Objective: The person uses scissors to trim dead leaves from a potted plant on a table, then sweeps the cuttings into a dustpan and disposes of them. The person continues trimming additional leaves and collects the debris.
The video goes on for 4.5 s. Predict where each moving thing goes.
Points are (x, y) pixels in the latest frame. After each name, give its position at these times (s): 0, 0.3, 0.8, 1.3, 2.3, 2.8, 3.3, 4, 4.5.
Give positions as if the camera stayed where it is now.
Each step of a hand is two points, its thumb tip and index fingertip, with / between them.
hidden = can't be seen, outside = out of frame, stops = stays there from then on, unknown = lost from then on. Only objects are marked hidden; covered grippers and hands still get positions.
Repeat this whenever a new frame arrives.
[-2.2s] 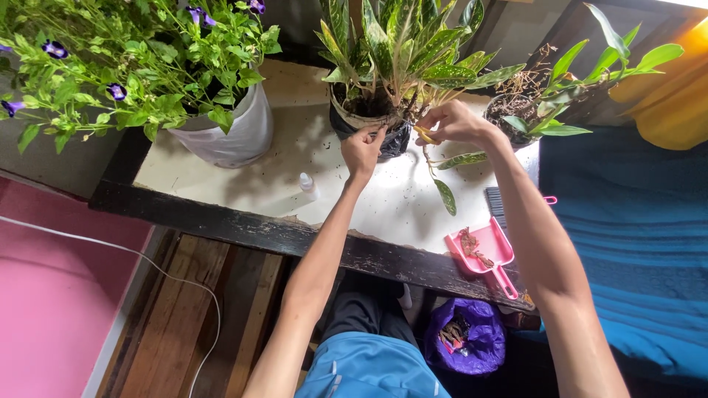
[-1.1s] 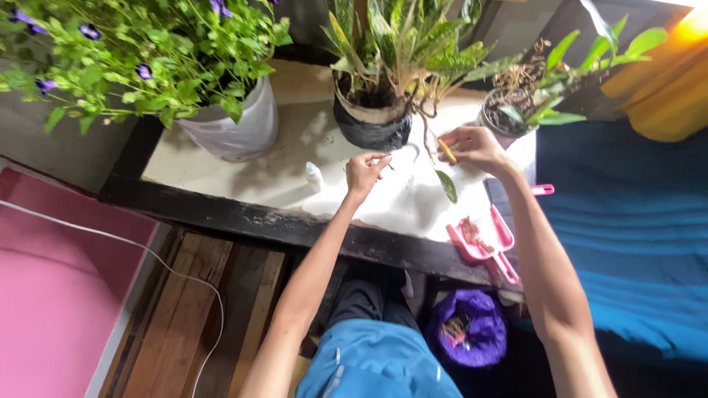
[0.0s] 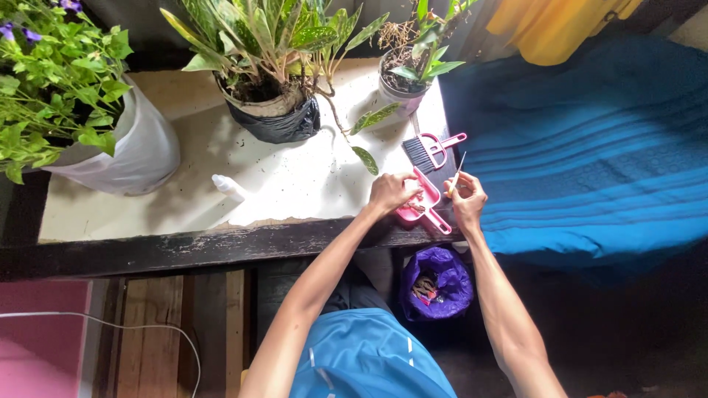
yellow-handled scissors: (455, 180) (451, 179) (454, 177) (452, 180) (449, 183) (455, 183) (435, 176) (335, 129) (320, 126)
left hand: (418, 189)/(416, 179) (409, 209)/(407, 194) (390, 206)/(393, 199) (390, 206)/(395, 202) (381, 214)/(391, 206) (328, 201)/(338, 202) (271, 142)/(265, 127) (283, 130)/(270, 98) (278, 130)/(266, 98)
right hand: (444, 181)/(457, 171) (442, 184)/(456, 170) (443, 184)/(457, 169) (442, 186)/(455, 171) (443, 191)/(453, 174) (444, 186)/(461, 173) (423, 177)/(442, 160) (339, 144)/(332, 118) (326, 141)/(318, 120)

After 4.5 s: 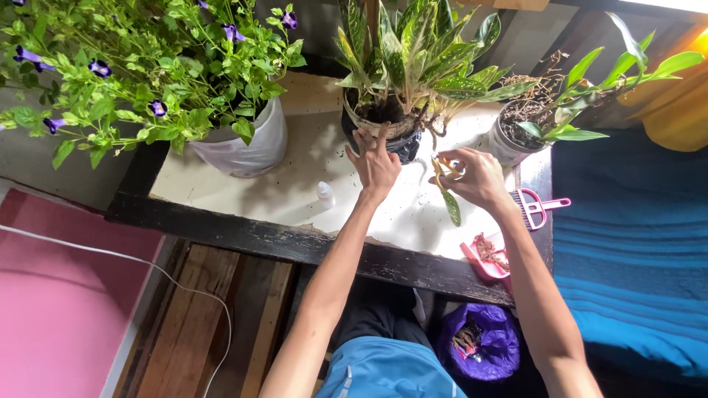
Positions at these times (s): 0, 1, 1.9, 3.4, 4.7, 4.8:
yellow-handled scissors: (439, 165) (462, 152) (429, 131) (416, 125) (557, 228) (549, 237)
left hand: (388, 153)/(387, 121) (410, 130)/(399, 133) (396, 121)/(393, 127) (396, 122)/(394, 129) (494, 252)/(491, 249) (495, 253)/(493, 249)
right hand: (441, 180)/(439, 158) (467, 168)/(461, 145) (434, 143)/(430, 125) (423, 135)/(419, 122) (546, 230)/(562, 216) (540, 240)/(556, 224)

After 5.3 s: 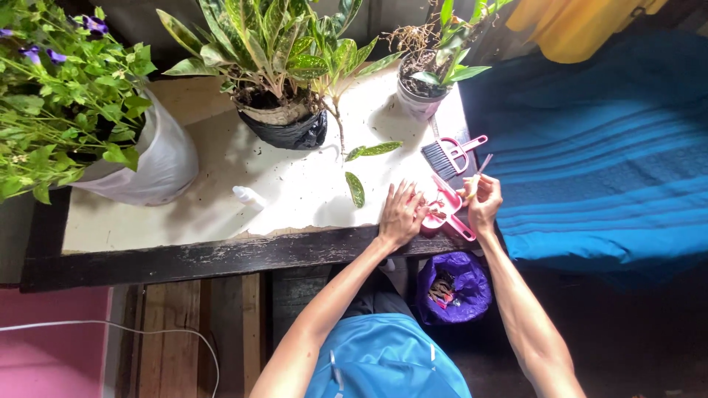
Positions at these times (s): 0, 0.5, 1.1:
left hand: (431, 206)/(422, 193) (422, 214)/(428, 195) (410, 229)/(424, 222)

